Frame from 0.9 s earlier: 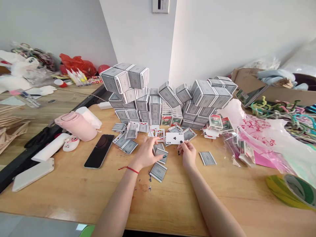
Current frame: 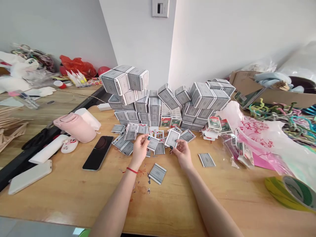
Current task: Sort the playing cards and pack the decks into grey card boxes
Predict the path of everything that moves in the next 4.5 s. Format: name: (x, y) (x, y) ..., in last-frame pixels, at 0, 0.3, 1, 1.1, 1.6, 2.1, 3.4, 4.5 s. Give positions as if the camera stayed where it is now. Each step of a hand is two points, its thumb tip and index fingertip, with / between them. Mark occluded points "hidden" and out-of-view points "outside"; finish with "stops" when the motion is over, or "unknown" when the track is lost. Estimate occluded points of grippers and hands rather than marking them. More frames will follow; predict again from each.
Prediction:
grey-backed clubs playing card: (172, 139) (167, 142) (160, 149) (161, 149) (160, 150) (161, 151) (167, 154) (154, 144)
left hand: (150, 140)/(149, 136) (146, 138)/(145, 136) (144, 138)/(144, 136) (144, 138)/(144, 136) (145, 138)/(144, 136) (147, 139)/(145, 137) (153, 142)/(154, 140) (146, 139)/(145, 137)
right hand: (173, 148)/(177, 143) (171, 151)/(172, 138) (168, 156)/(165, 143) (168, 156)/(165, 143) (168, 155)/(165, 144) (169, 154)/(164, 145) (169, 149)/(166, 151) (166, 150)/(163, 147)

